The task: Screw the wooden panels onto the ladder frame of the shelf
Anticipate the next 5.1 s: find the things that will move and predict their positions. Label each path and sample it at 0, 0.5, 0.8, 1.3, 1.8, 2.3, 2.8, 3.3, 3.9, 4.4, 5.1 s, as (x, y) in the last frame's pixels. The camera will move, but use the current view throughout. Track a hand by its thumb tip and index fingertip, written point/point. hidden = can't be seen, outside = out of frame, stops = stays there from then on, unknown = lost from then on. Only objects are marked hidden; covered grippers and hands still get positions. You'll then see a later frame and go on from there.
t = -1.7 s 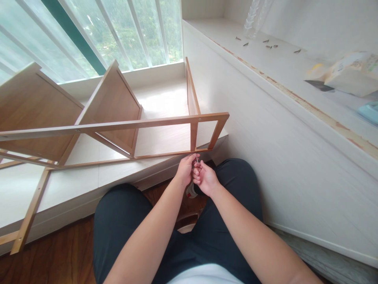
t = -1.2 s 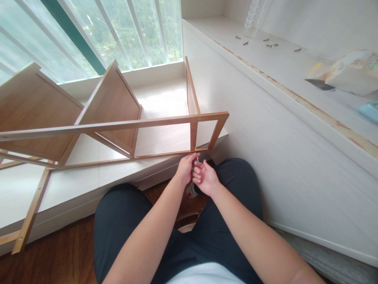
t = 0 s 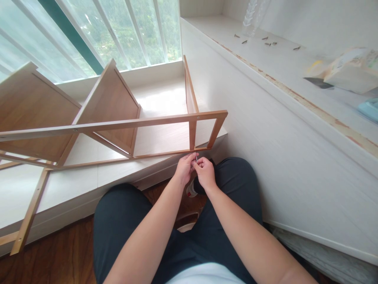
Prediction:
right hand: (192, 162)/(196, 166) (192, 161)/(194, 167) (193, 161)/(195, 166) (194, 161)/(197, 165) (195, 160)/(197, 164) (202, 155)/(194, 163) (196, 160)/(195, 162) stops

